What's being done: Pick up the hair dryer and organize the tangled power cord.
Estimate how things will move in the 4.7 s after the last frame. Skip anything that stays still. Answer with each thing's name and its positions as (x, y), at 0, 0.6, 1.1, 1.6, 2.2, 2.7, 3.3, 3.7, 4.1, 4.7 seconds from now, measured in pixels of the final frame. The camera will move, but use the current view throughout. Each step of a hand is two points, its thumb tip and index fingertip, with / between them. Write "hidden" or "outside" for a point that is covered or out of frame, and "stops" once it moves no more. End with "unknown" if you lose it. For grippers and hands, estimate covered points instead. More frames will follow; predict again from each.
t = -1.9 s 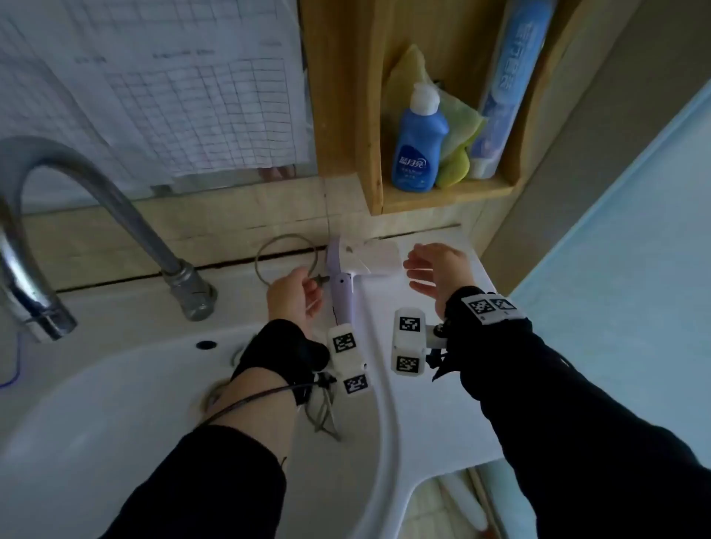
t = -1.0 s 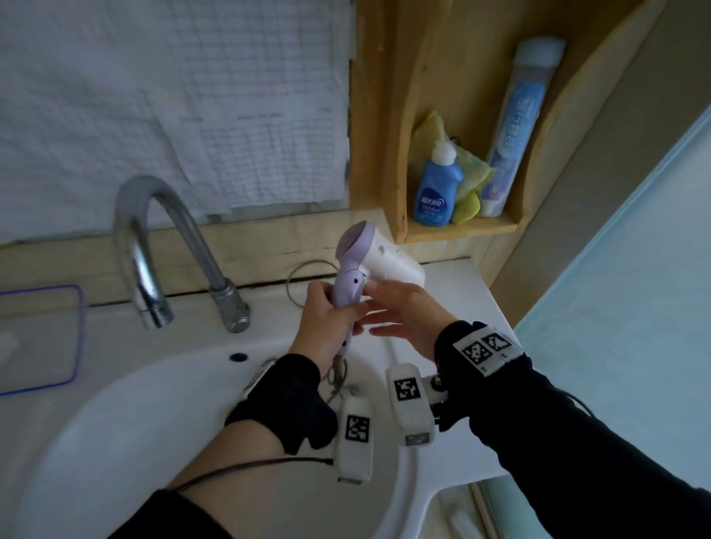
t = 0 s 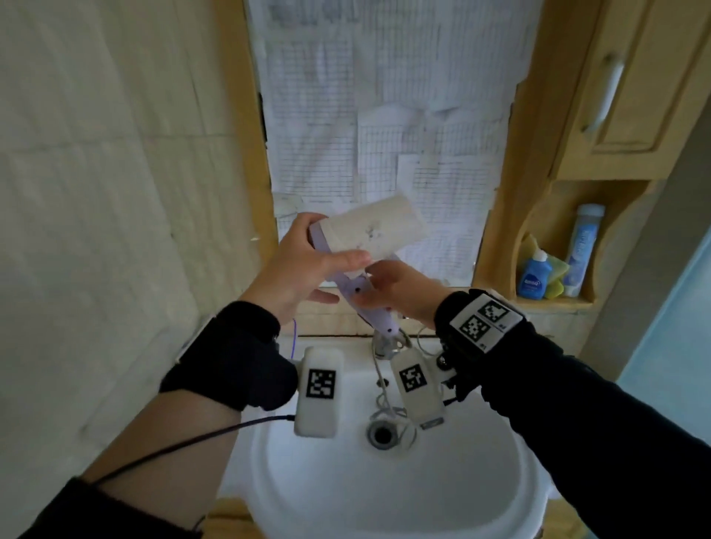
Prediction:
white and purple hair dryer with cord: (358, 247) (286, 239) (295, 241) (309, 263) (294, 330) (289, 329) (314, 350) (306, 346) (287, 339) (295, 347)
left hand: (369, 250)/(338, 222) (270, 227)/(282, 231) (310, 247)/(273, 229) (306, 261)/(293, 247) (281, 328)/(295, 323) (294, 332)/(267, 328) (312, 360)/(295, 334) (299, 351)/(297, 327) (268, 334)/(282, 322) (298, 357)/(268, 338)
right hand: (350, 297)/(365, 297) (404, 251)/(373, 273) (383, 279)/(376, 287) (379, 252)/(397, 249) (351, 348)/(344, 356) (345, 425)/(340, 430) (348, 341)/(355, 340) (350, 354)/(367, 353) (351, 351)/(354, 359) (351, 429)/(351, 445)

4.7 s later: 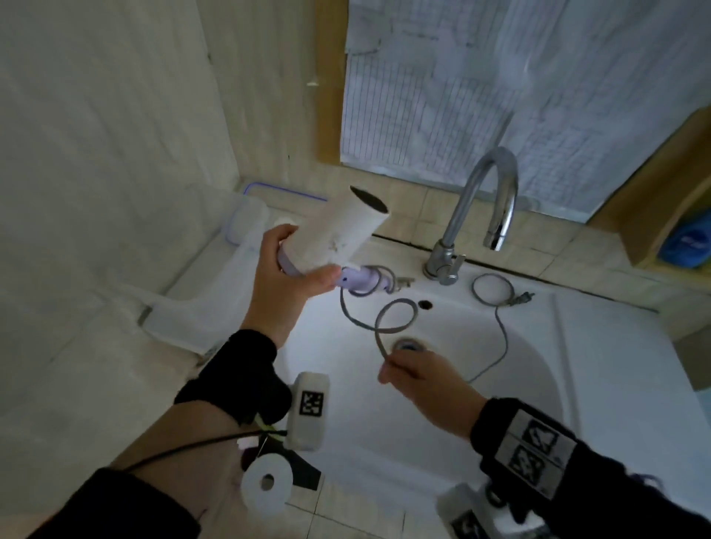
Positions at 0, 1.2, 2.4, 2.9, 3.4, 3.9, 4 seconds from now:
white and purple hair dryer with cord: (336, 250) (324, 250) (339, 288) (336, 281) (321, 260) (332, 220) (339, 236)
left hand: (336, 268)/(303, 231) (297, 244)/(327, 226) (329, 314)/(319, 256) (323, 297)/(323, 260) (287, 257)/(322, 238) (336, 240)/(310, 210) (343, 265)/(310, 219)
right hand: (381, 367)/(378, 381) (444, 264)/(447, 269) (386, 309)/(390, 312) (400, 285)/(420, 297) (437, 305)/(434, 303) (367, 356)/(359, 347) (377, 357)/(361, 352)

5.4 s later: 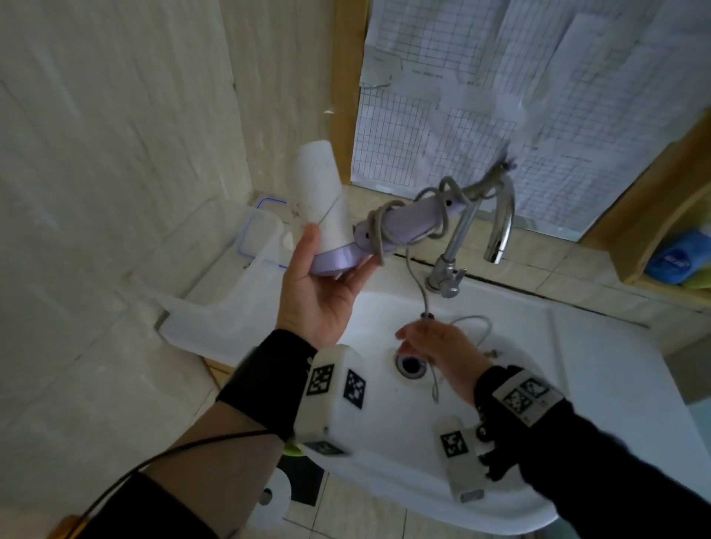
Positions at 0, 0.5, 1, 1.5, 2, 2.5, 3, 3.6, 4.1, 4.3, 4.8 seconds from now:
white and purple hair dryer with cord: (342, 231) (343, 235) (359, 275) (350, 286) (339, 265) (326, 254) (359, 296) (314, 288) (340, 252) (345, 233) (346, 292)
left hand: (327, 226)/(347, 216) (348, 254)/(314, 221) (359, 294)/(340, 255) (334, 284)/(342, 258) (320, 267)/(343, 248) (330, 262)/(306, 242) (354, 318)/(340, 269) (285, 283)/(316, 269) (320, 251)/(338, 235) (345, 243)/(326, 224) (340, 320)/(320, 271)
right hand: (407, 336)/(398, 343) (423, 352)/(405, 354) (430, 293)/(427, 289) (426, 288)/(429, 292) (407, 300)/(402, 297) (386, 353)/(376, 340) (408, 333)/(407, 332) (418, 318)/(414, 309) (380, 324)/(372, 327) (373, 350)/(360, 349) (412, 337)/(409, 337)

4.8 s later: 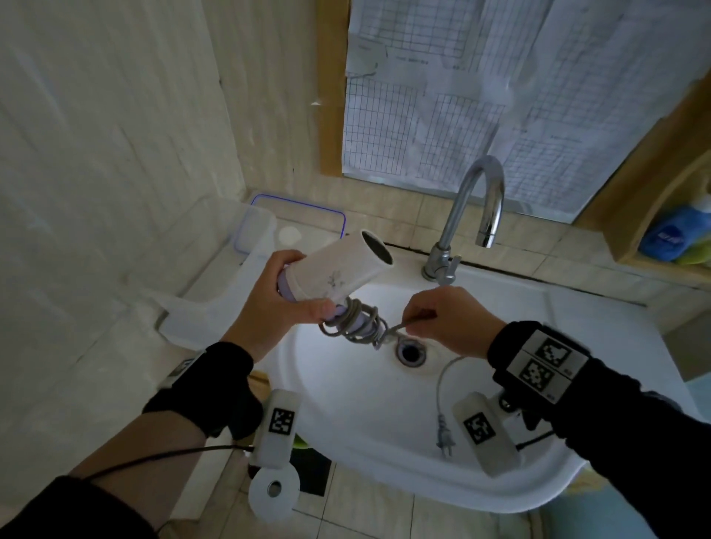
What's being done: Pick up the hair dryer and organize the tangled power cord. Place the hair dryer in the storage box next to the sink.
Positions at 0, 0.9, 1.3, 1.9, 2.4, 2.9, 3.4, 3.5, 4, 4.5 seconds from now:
white and purple hair dryer with cord: (339, 282) (324, 299) (321, 273) (342, 249) (337, 290) (305, 282) (299, 249) (302, 242) (317, 255) (270, 194)
left hand: (332, 309)/(311, 262) (304, 301)/(322, 277) (291, 271)/(323, 251) (347, 273)/(315, 232) (327, 311)/(318, 268) (269, 277)/(300, 258) (286, 243)/(284, 225) (296, 251)/(279, 228) (303, 281)/(278, 236) (231, 195)/(225, 167)
right hand: (406, 324)/(403, 324) (403, 302)/(416, 297) (384, 311)/(378, 311) (387, 328)/(372, 322) (388, 308)/(386, 301) (388, 313)/(367, 309) (365, 320)/(350, 282) (362, 308)/(353, 288) (337, 285)/(339, 268) (278, 234)/(269, 221)

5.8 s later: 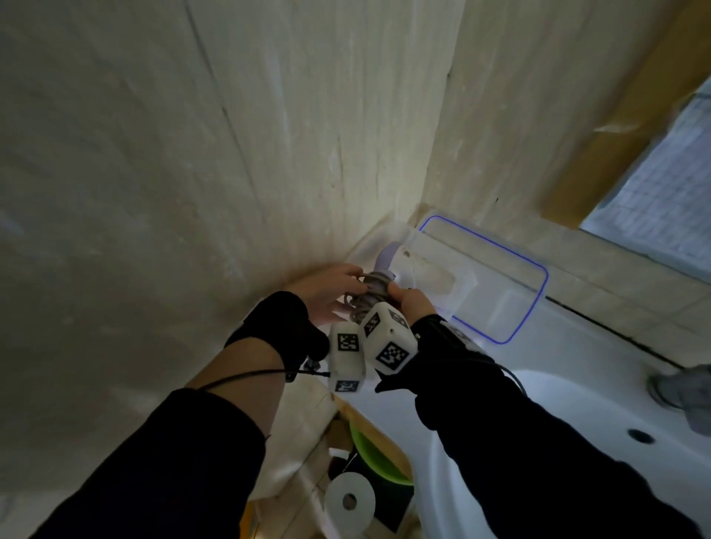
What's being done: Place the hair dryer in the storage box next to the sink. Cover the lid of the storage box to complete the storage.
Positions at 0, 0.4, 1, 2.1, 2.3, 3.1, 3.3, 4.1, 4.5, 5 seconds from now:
white and purple hair dryer with cord: (398, 270) (395, 283) (391, 275) (377, 295) stops
clear box lid with blue rim: (475, 278) (475, 278) (475, 278) (475, 278) (475, 277) (513, 237) (508, 234) (441, 283) (400, 297) (395, 296)
left hand: (366, 290)/(370, 280) (377, 302)/(380, 305) (363, 285)/(367, 272) (450, 197)/(455, 192) (450, 204)/(457, 206) (453, 160)/(457, 166) (435, 173)/(437, 164) (372, 302)/(375, 310) (344, 349)/(340, 368) (348, 345)/(345, 364)

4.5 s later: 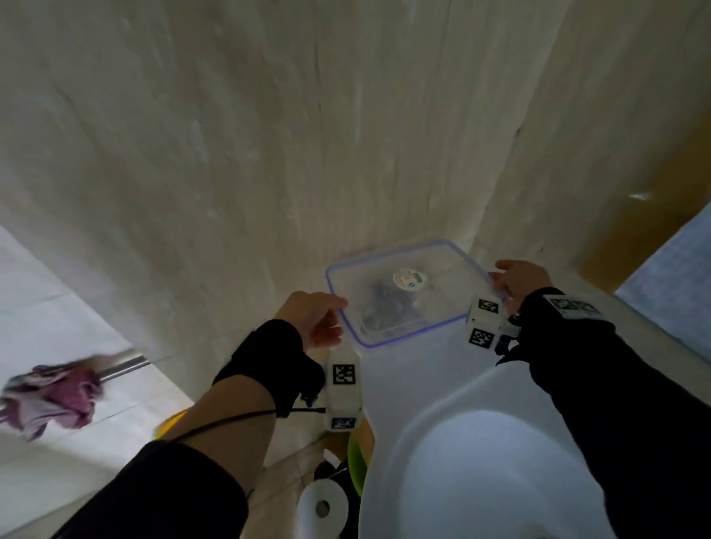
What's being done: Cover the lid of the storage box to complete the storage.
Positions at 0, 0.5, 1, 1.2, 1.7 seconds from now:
left hand: (350, 306)/(339, 315) (356, 310)/(346, 319) stops
right hand: (493, 281)/(495, 270) (485, 280)/(488, 266) (479, 278)/(478, 269) stops

